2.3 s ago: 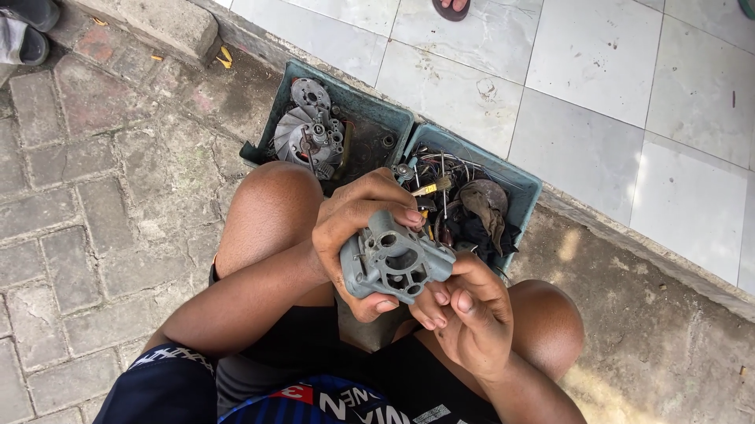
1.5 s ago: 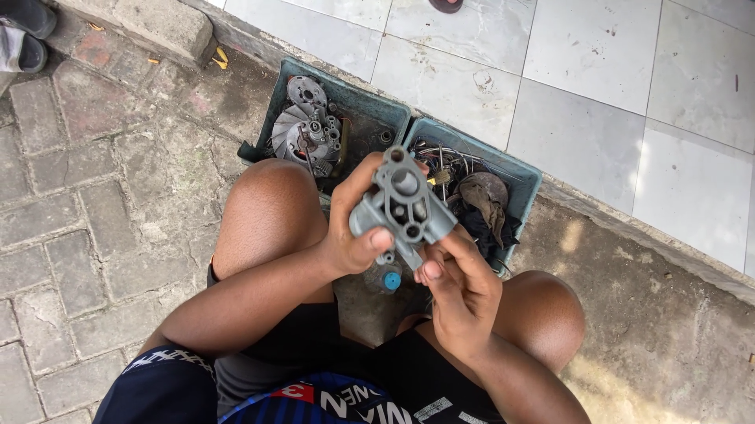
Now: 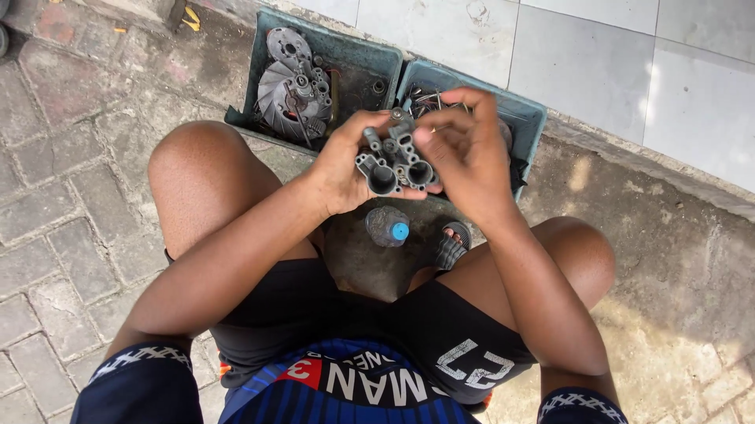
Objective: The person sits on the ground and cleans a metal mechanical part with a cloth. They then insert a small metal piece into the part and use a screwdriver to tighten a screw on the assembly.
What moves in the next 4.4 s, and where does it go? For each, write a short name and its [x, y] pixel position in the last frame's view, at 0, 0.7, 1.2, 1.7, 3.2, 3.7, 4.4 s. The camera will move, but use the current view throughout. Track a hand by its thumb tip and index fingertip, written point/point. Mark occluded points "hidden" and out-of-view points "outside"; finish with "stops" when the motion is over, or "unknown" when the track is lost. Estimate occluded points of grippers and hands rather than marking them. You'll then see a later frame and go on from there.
grey metal carburetor body: [394, 159] [308, 78] [312, 78] [309, 78] [386, 117] [395, 116] [404, 115]
round metal carburetor cap: [397, 102] [397, 102] [389, 96] [398, 89] outside [256, 26] [224, 1]
left hand: [387, 106]/[425, 126] [276, 54]/[324, 50] [281, 53]/[330, 51] [281, 54]/[327, 50] [359, 79]/[393, 65] [368, 91]/[398, 78] [378, 98]/[396, 86]
right hand: [418, 136]/[448, 96] [404, 124]/[398, 119] [393, 123]/[404, 105] [404, 107]/[410, 96] [407, 177]/[424, 133] [399, 175]/[410, 133] [386, 161]/[397, 125]

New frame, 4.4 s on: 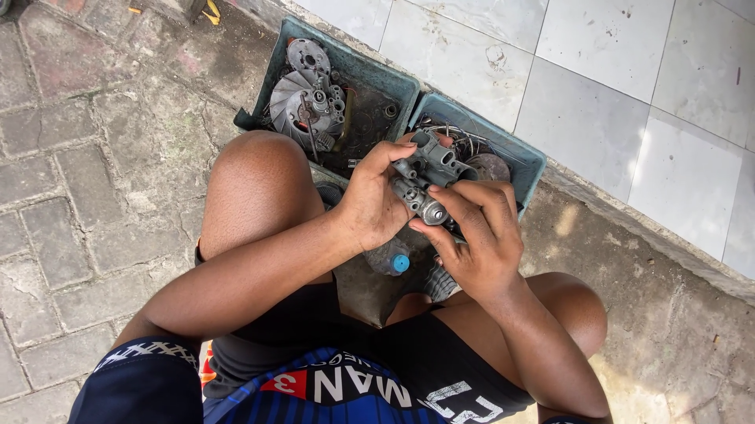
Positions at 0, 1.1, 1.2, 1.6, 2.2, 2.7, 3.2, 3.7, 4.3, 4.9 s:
grey metal carburetor body: [432, 167] [427, 160] [428, 160] [430, 161] [431, 181] [436, 156] [467, 115] [465, 130] [444, 139] [450, 143]
round metal carburetor cap: [431, 211] [415, 186] [406, 182] [398, 181] [412, 219] [417, 178] [451, 120] [441, 153] [416, 169] [420, 173]
left hand: [410, 148]/[428, 138] [411, 133]/[423, 159] [406, 132]/[441, 148] [408, 141]/[441, 167] [400, 143]/[433, 168] [401, 113]/[441, 148] [427, 132]/[439, 88] [451, 180]/[443, 104] [439, 179]/[423, 124] [441, 183]/[420, 135]
right hand: [415, 216]/[433, 186] [423, 213]/[444, 167] [425, 213]/[443, 168] [401, 210]/[437, 169] [414, 236]/[445, 201] [402, 203]/[451, 114] [432, 140]/[493, 85] [427, 164]/[500, 108] [424, 178]/[472, 108] [437, 186]/[473, 110]

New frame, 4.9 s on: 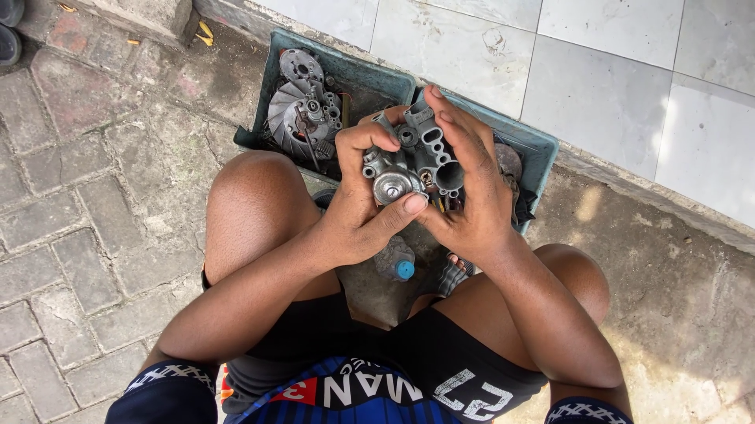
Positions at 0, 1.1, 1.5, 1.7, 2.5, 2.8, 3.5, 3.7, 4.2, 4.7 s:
grey metal carburetor body: [421, 153] [425, 154] [425, 158] [423, 159] [426, 158] [423, 158] [418, 145] [404, 142] [381, 128] [397, 159]
round metal carburetor cap: [393, 188] [404, 191] [405, 199] [403, 201] [403, 196] [401, 195] [370, 158] [353, 146] [336, 138] [360, 169]
left hand: [415, 197]/[390, 148] [425, 198]/[400, 164] [429, 204]/[404, 168] [426, 212]/[402, 166] [420, 200]/[397, 164] [425, 207]/[399, 164] [386, 159]/[374, 139] [371, 145]/[356, 135] [350, 140]/[342, 124] [374, 170]/[365, 153]
right hand: [412, 199]/[440, 117] [403, 195]/[440, 120] [406, 202]/[439, 128] [401, 207]/[438, 127] [398, 201]/[438, 122] [403, 207]/[438, 122] [492, 150]/[489, 82] [434, 117]/[430, 117] [394, 134]/[391, 132] [492, 110]/[484, 104]

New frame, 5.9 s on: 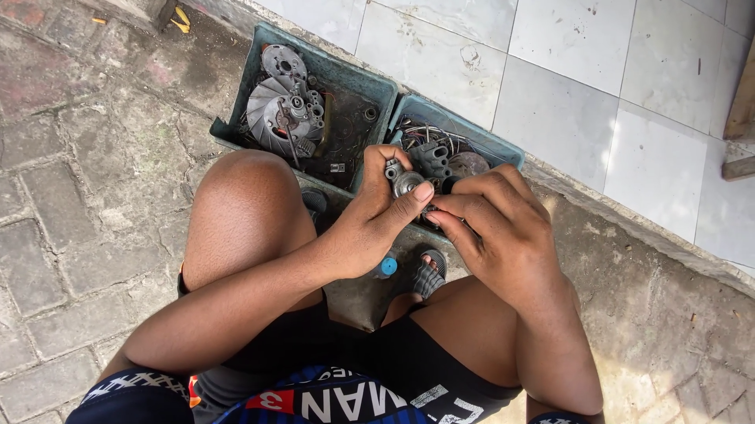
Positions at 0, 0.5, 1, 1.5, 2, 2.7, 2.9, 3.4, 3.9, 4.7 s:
grey metal carburetor body: [429, 164] [429, 167] [431, 177] [444, 202] [461, 177] [417, 188] [413, 195] [384, 177] [380, 173] [413, 208]
round metal carburetor cap: [407, 184] [405, 184] [404, 186] [409, 191] [478, 133] [446, 145] [445, 158] [414, 135] [411, 134] [464, 165]
left hand: [418, 185]/[409, 173] [418, 188]/[410, 175] [414, 190]/[409, 176] [419, 193]/[417, 169] [428, 205]/[440, 127] [410, 152]/[451, 124] [412, 157]/[454, 138] [375, 139]/[409, 116] [376, 137]/[405, 120] [416, 163]/[461, 143]
right hand: [437, 206]/[437, 206] [421, 214]/[440, 212] [411, 247]/[436, 202] [418, 249]/[444, 144] [429, 199]/[490, 159] [466, 199]/[469, 144] [470, 201]/[461, 162] [434, 159]/[428, 164] [420, 197]/[438, 189] [580, 178]/[584, 109]

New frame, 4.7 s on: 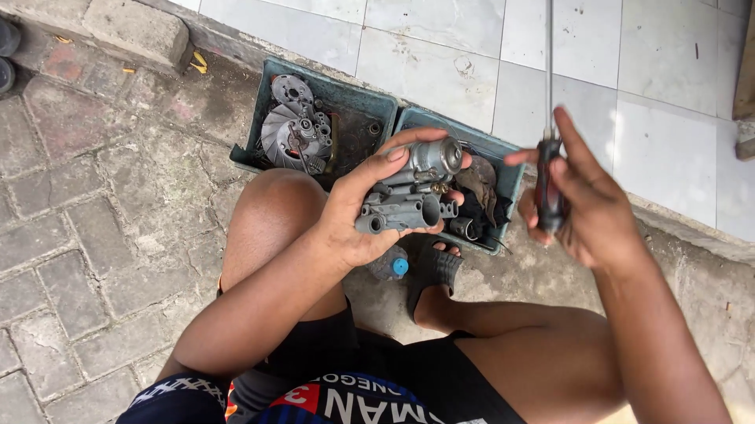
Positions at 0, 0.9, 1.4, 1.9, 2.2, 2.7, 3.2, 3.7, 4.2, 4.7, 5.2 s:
grey metal carburetor body: [405, 198] [388, 168] [367, 170] [359, 172] [359, 170] [356, 173] [346, 170] [344, 169] [340, 161] [341, 162] [344, 167]
round metal carburetor cap: [446, 155] [432, 140] [407, 147] [398, 147] [398, 145] [395, 151] [384, 147] [382, 143] stops
small metal screw: hidden hidden [399, 169] [392, 171] [392, 169] [383, 174] [372, 169] [372, 166] stops
long screwdriver with red and black handle: [549, 132] [574, 237] [535, 241] [531, 244] [531, 242] [523, 244] [550, 233] [555, 224] [547, 223] [553, 219] [555, 222]
left hand: [403, 157]/[442, 138] [407, 133]/[434, 121] [384, 142]/[408, 131] [375, 142]/[400, 131] [376, 140]/[398, 129] [379, 153]/[399, 140] [367, 147]/[387, 133] [364, 143]/[384, 129] [356, 134]/[378, 119] [358, 133]/[379, 119] [362, 136]/[383, 125]
right hand: [560, 160]/[559, 99] [628, 278]/[641, 246] [582, 275]/[581, 241] [576, 278]/[571, 245] [578, 277]/[574, 244] [573, 280]/[569, 243] [652, 272]/[666, 252] [652, 271]/[657, 232] [681, 263]/[657, 243] [660, 273]/[645, 235] [694, 271]/[662, 242]

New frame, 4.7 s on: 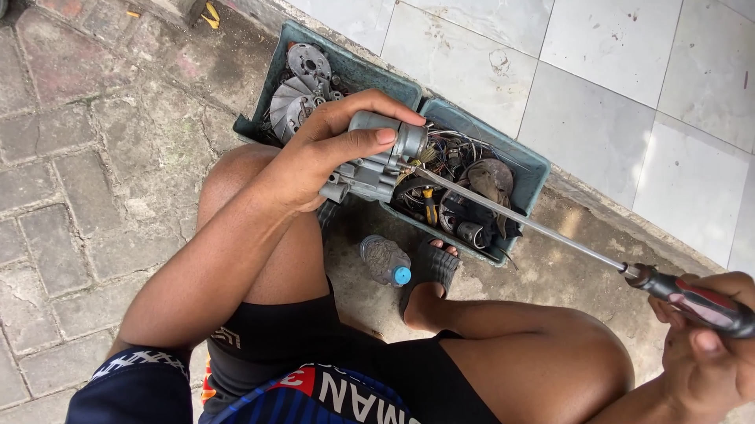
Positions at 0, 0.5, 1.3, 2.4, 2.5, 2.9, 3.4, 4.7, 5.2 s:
grey metal carburetor body: [367, 165] [369, 171] [371, 171] [368, 167] [369, 166] [373, 168] [376, 173] [378, 185] [373, 182]
round metal carburetor cap: [413, 141] [415, 147] [415, 147] [413, 142] [414, 144] [418, 146] [419, 152] [427, 165] [424, 164]
small metal screw: [406, 166] [405, 172] [405, 168] [408, 162] [410, 164] [411, 166] [414, 172] [414, 185] [410, 188]
long screwdriver with red and black handle: [584, 250] [586, 254] [590, 248] [589, 244] [591, 245] [595, 248] [594, 258] [604, 266] [602, 268]
left hand: [394, 135]/[419, 119] [397, 139]/[422, 127] [396, 136]/[424, 128] [394, 131]/[417, 123] [399, 135]/[421, 125] [401, 134]/[425, 122] [404, 140]/[429, 133] [405, 153]/[435, 149] [402, 151]/[434, 144]
right hand: [701, 334]/[687, 284] [747, 343]/[704, 296] [743, 341]/[703, 293] [717, 326]/[746, 270] [739, 332]/[703, 296] [726, 332]/[709, 310] outside/[719, 297] outside outside

